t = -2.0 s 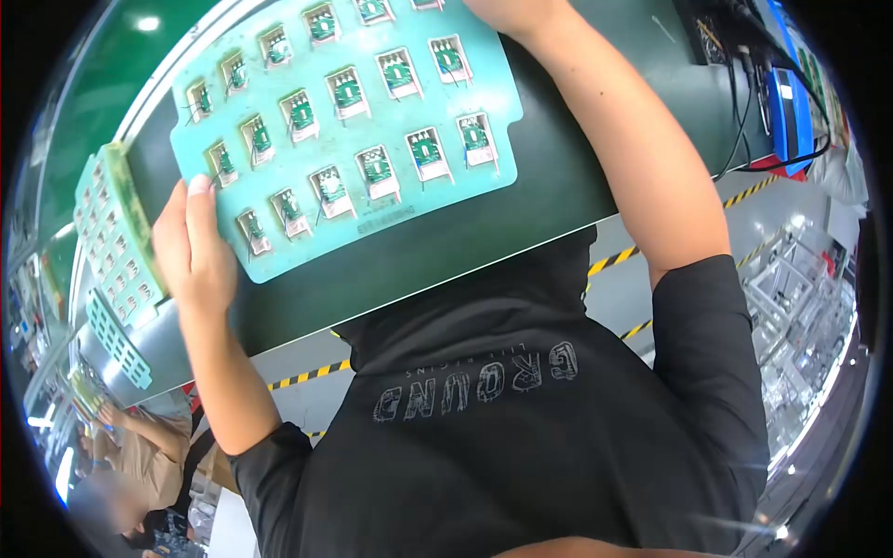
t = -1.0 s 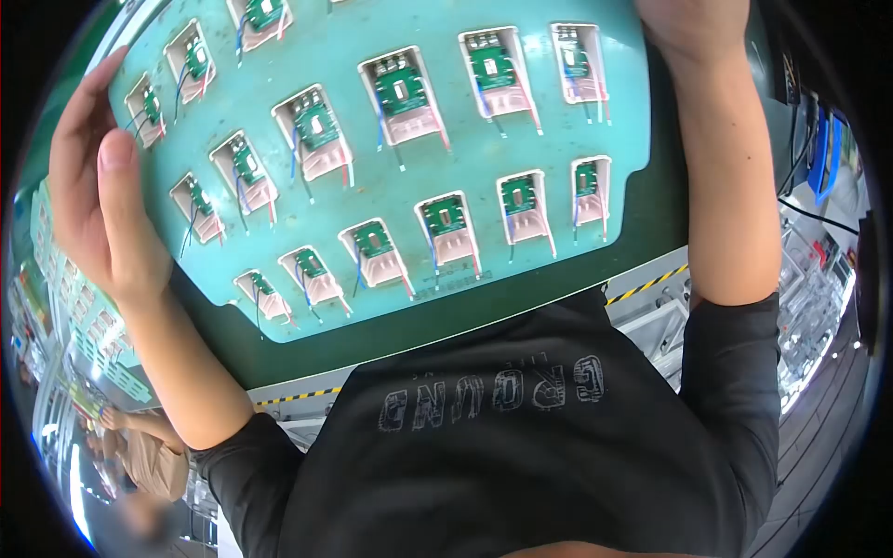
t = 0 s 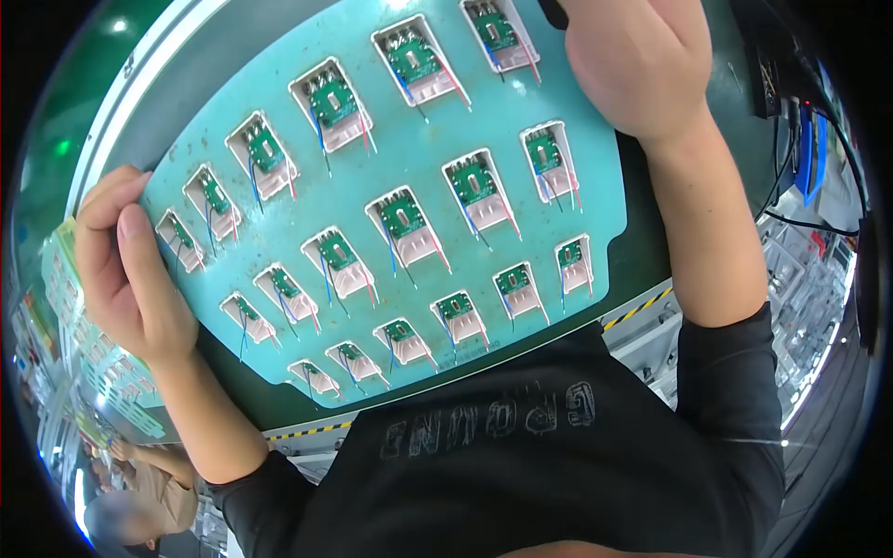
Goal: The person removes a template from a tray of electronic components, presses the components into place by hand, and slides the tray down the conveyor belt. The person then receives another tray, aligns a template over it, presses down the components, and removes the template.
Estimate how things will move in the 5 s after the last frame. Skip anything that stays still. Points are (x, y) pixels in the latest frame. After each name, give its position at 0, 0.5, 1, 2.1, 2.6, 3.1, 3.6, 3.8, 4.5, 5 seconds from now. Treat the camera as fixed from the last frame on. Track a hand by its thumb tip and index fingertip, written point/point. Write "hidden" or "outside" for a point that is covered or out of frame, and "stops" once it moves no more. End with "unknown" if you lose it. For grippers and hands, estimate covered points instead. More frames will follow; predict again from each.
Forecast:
teal template with cut-out windows: (393, 230) (376, 217) (353, 232) (293, 276) (288, 411) (333, 223) (126, 408) (109, 414) (114, 380) (114, 379)
white component tray with red base: (398, 230) (383, 223) (354, 247) (330, 200) stops
small circuit board in white housing: (313, 377) (316, 381) (341, 370) (355, 335) (355, 335) (355, 335) (358, 338) (363, 322) (326, 277) (319, 263)
left hand: (127, 213)/(142, 177) (113, 236)/(141, 183) (124, 209)/(139, 178) (113, 301)/(147, 289) (164, 460)/(157, 382) (100, 375)/(103, 307) (158, 468)/(135, 440) (165, 462)/(149, 445) (153, 430)/(154, 426) (317, 379)/(274, 384)

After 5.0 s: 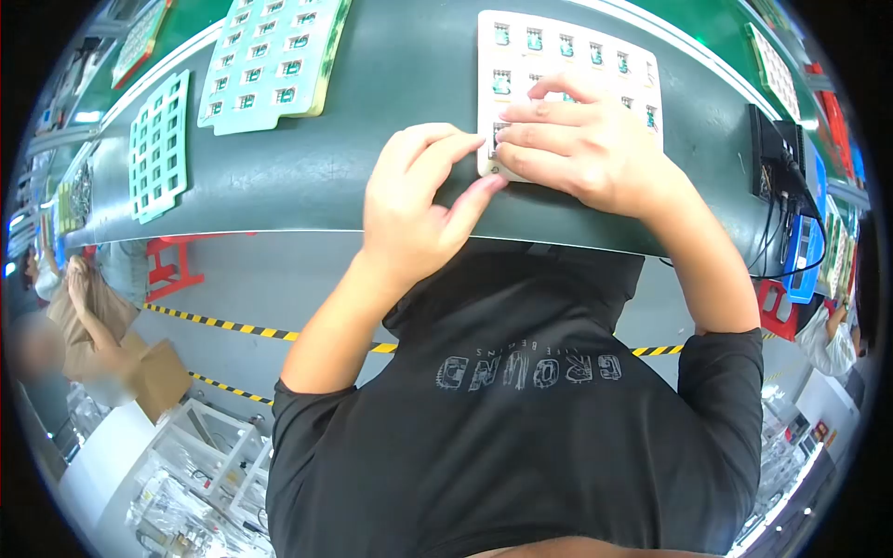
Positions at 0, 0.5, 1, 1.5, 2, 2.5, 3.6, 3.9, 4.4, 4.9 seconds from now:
white component tray with red base: (569, 81) (569, 81) (569, 81) (605, 97) outside outside hidden hidden hidden hidden
small circuit board in white housing: (498, 139) (475, 151) (465, 158) (469, 151) outside hidden hidden hidden hidden hidden
teal template with cut-out windows: (268, 59) (268, 59) (268, 59) (268, 59) (268, 59) (267, 49) (590, 124) (589, 121) (589, 121) (579, 118)
white component tray with yellow base: (324, 63) (324, 63) (324, 63) (324, 63) (324, 63) (311, 57) (560, 138) (565, 138) stops
left hand: (480, 177)/(470, 142) (491, 166)/(490, 155) (488, 175)/(500, 149) (505, 185)/(479, 81) outside (235, 36)/(207, 40) outside outside outside outside/(536, 2)
right hand: (529, 164)/(514, 153) (674, 172)/(684, 154) (673, 183)/(680, 167) (647, 210)/(683, 139) (670, 96)/(702, 67) (659, 94)/(680, 64) (682, 102)/(679, 89) (675, 102)/(676, 92) (676, 100)/(678, 90) (740, 142)/(708, 67)

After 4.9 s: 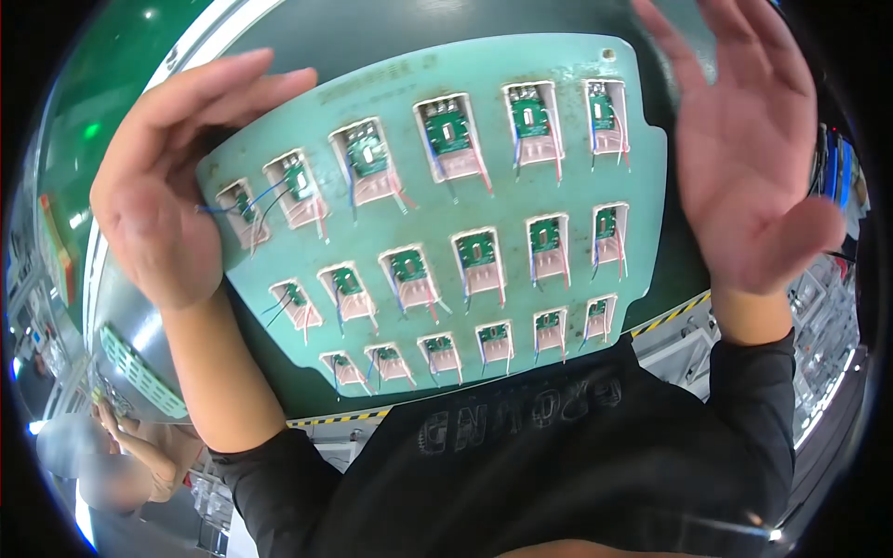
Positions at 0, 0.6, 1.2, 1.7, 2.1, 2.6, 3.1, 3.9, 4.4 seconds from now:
teal template with cut-out windows: (440, 230) (302, 201) (312, 209) (336, 209) (341, 210) (377, 198) (380, 192) (273, 239) (234, 197)
white component tray with yellow base: (444, 251) (384, 218) (404, 219) (414, 211) (408, 203) (409, 171) (397, 164) (280, 172) (279, 138)
left hand: (113, 189)/(235, 65) (92, 121)/(134, 60) (97, 122)/(132, 71) (71, 163)/(128, 73) (59, 174)/(109, 79) (52, 191)/(113, 75) (57, 214)/(119, 106) (128, 318)/(150, 288) (119, 358)/(119, 307)

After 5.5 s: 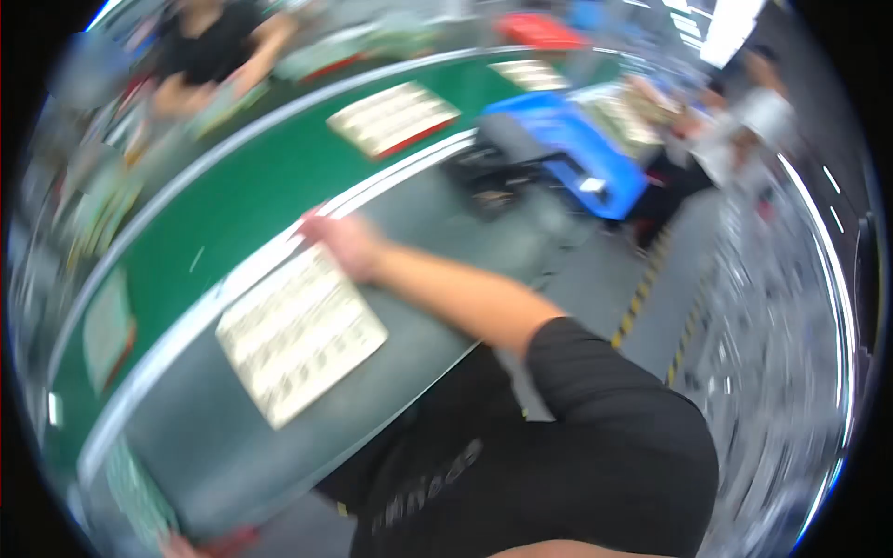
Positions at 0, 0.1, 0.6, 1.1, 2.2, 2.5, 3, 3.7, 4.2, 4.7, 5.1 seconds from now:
white component tray with yellow base: (301, 335) (301, 335) (301, 335) (261, 236) (265, 180) stops
left hand: (158, 524)/(157, 521) (160, 537)/(161, 533) (316, 443)/(233, 401) (289, 276)/(238, 241) (291, 251)/(273, 271) (291, 253)/(272, 275) (293, 261)/(274, 287) (350, 320)/(319, 333) (346, 323)/(317, 343) (317, 312)/(294, 337) (315, 322)/(287, 340)
right hand: (308, 225)/(301, 238) (313, 223)/(298, 235) (334, 190)/(295, 212) (339, 183)/(339, 157) (307, 223)/(313, 216) (301, 226)/(306, 209) (306, 227)/(308, 208) (303, 231)/(305, 214) (291, 248)/(296, 230) (277, 259)/(288, 245) (273, 264)/(283, 250)

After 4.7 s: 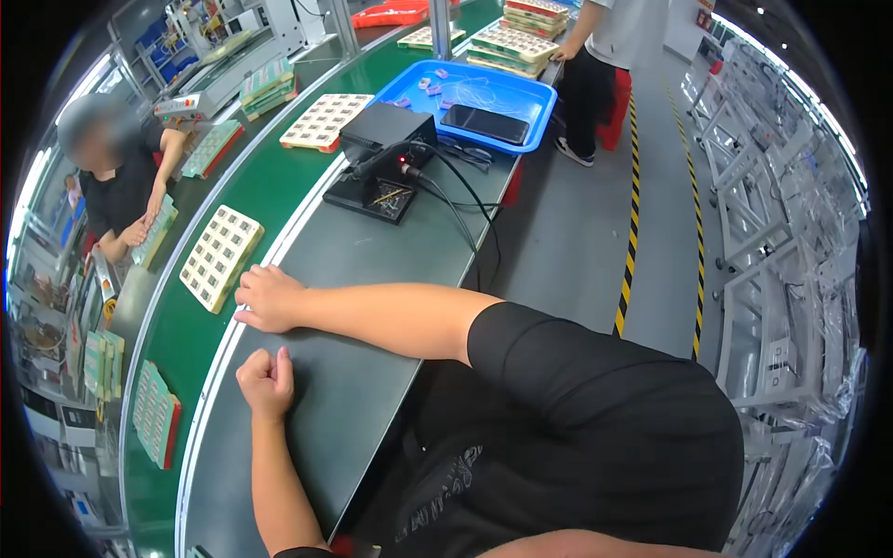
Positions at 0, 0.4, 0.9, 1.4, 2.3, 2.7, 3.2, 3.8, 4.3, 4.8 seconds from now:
left hand: (279, 349)/(268, 376) (281, 357)/(266, 381) (277, 371)/(265, 391) (268, 372)/(256, 392) unknown
right hand: (238, 319)/(245, 304) (239, 325)/(243, 310) (233, 338)/(237, 328) (231, 341)/(236, 333) (115, 353)/(109, 356) (106, 477)/(101, 482) (120, 471)/(113, 474) (110, 463)/(100, 463) (106, 473)/(93, 469) (116, 496)/(102, 489)

